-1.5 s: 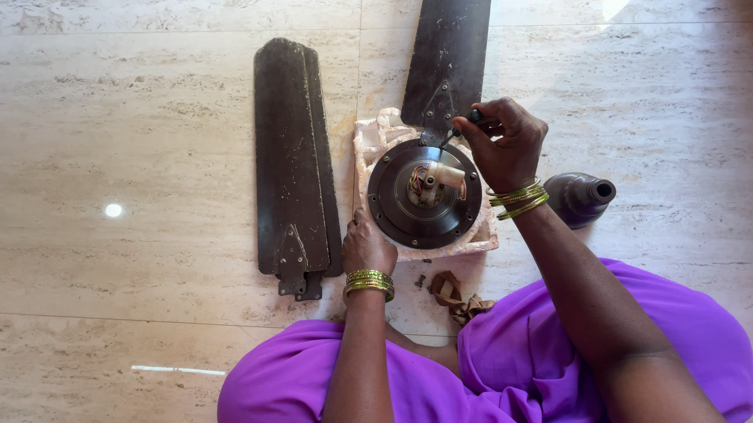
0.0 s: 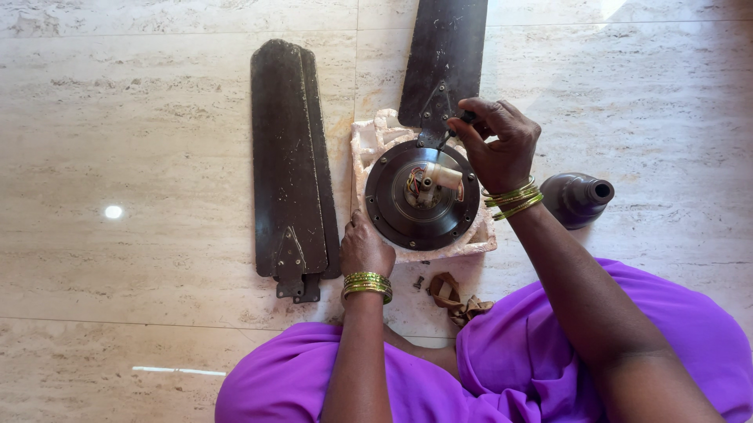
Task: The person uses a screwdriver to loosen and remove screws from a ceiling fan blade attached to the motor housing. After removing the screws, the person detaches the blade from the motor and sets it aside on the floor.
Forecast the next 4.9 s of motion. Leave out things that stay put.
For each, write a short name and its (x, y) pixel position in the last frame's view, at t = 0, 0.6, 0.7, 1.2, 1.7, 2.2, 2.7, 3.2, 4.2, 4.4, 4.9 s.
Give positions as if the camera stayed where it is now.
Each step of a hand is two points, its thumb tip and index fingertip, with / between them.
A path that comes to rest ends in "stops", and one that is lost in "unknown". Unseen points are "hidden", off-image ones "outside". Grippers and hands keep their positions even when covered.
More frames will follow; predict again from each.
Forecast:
right hand: (449, 121)/(461, 105) (458, 115)/(466, 95) (462, 112)/(468, 94) (453, 117)/(452, 93) (460, 114)/(476, 101) (458, 114)/(476, 99) (461, 112)/(477, 98) (459, 113)/(474, 98) (453, 115)/(465, 105) (453, 116)/(462, 106) (443, 123)/(455, 109)

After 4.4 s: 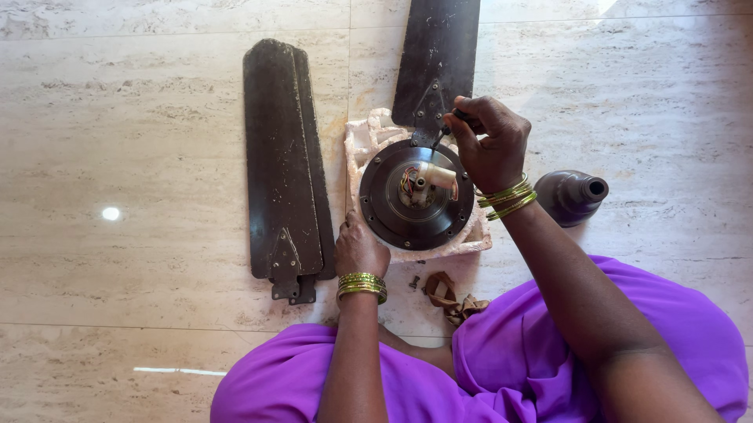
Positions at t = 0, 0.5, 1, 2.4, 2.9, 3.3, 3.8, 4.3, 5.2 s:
black-handled screwdriver: (447, 128) (442, 131) (438, 137) (422, 138) (455, 127) (452, 128) stops
right hand: (447, 115)/(456, 104) (437, 121)/(449, 108) (422, 130)/(450, 126) (418, 146)/(425, 133) (446, 113)/(475, 117) (444, 114)/(473, 119) (444, 115)/(471, 119) (444, 116)/(473, 119) (439, 118)/(464, 117)

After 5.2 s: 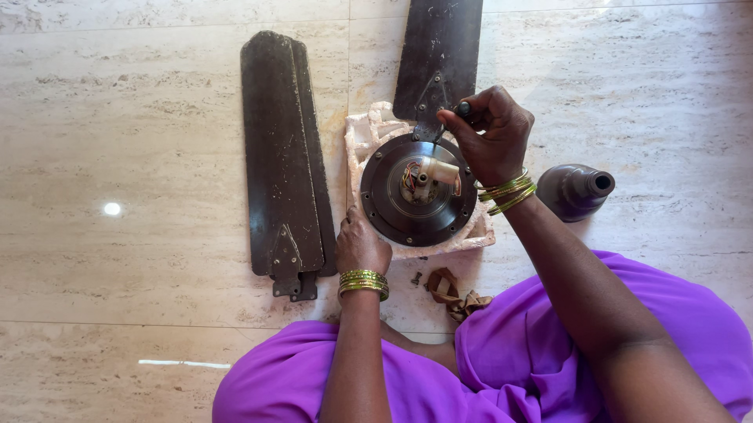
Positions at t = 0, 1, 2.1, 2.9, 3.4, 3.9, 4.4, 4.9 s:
right hand: (440, 112)/(465, 111) (441, 112)/(448, 88) (441, 118)/(466, 112) (442, 125)/(437, 106) (440, 125)/(430, 100) (440, 124)/(432, 108) (439, 116)/(442, 102) (445, 123)/(435, 103)

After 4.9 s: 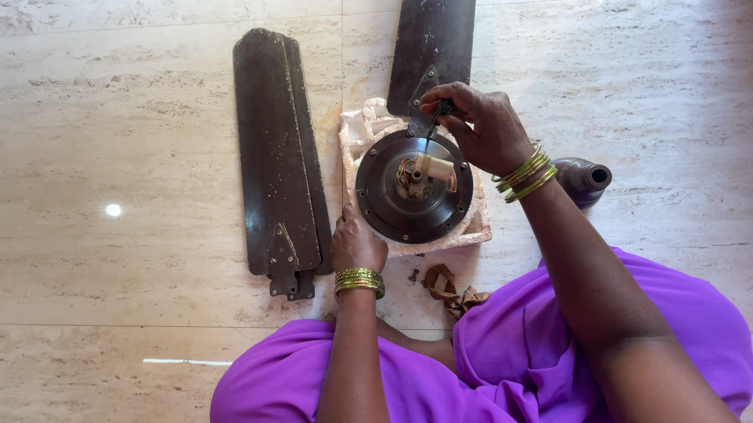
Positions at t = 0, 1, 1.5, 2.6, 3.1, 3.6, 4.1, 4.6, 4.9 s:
right hand: (439, 119)/(429, 98) (432, 124)/(430, 111) (436, 102)/(439, 92) (435, 104)/(469, 105) (435, 105)/(469, 107) (432, 108)/(453, 80) (429, 110)/(453, 99) (444, 98)/(465, 100) (440, 103)/(448, 97)

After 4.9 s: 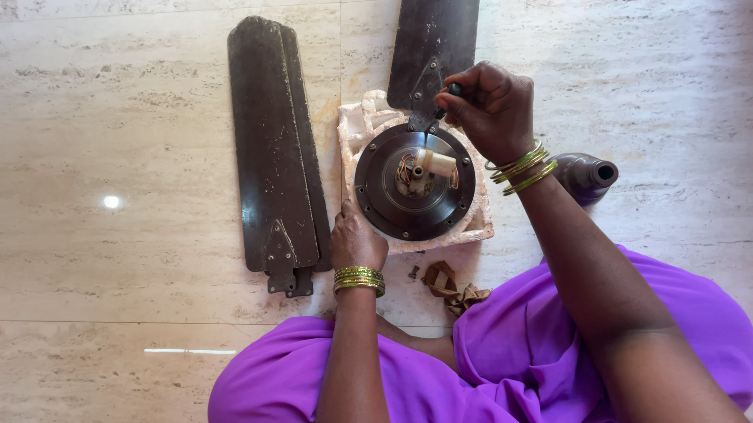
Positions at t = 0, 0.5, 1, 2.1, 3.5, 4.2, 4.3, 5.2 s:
black-handled screwdriver: (442, 108) (439, 111) (437, 113) (429, 115) (429, 110) (449, 110) (449, 110) (438, 119)
right hand: (441, 96)/(450, 90) (436, 96)/(466, 98) (432, 100)/(462, 103) (415, 112)/(429, 105) (426, 102)/(438, 88) (445, 90)/(473, 91) (443, 91)/(473, 93) (426, 111)/(436, 96)

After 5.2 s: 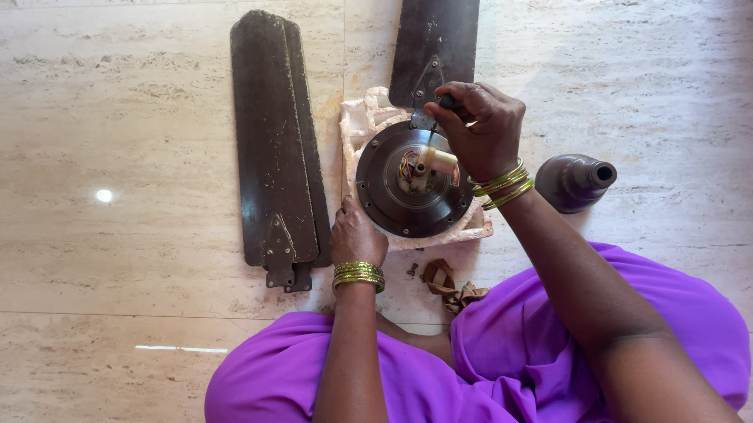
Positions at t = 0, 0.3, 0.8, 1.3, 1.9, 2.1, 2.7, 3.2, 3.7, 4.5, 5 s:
black-handled screwdriver: (440, 115) (454, 105) (457, 99) (452, 105) (453, 106) (453, 106) (450, 107) (444, 113) (434, 120) (443, 109) (447, 104)
right hand: (428, 106)/(439, 92) (452, 89)/(456, 86) (455, 76)/(465, 71) (449, 86)/(458, 81) (448, 86)/(459, 83) (447, 87)/(459, 84) (443, 91)/(454, 88) (434, 103)/(446, 94) (427, 117)/(423, 102) (442, 104)/(449, 86) (439, 95)/(448, 66)

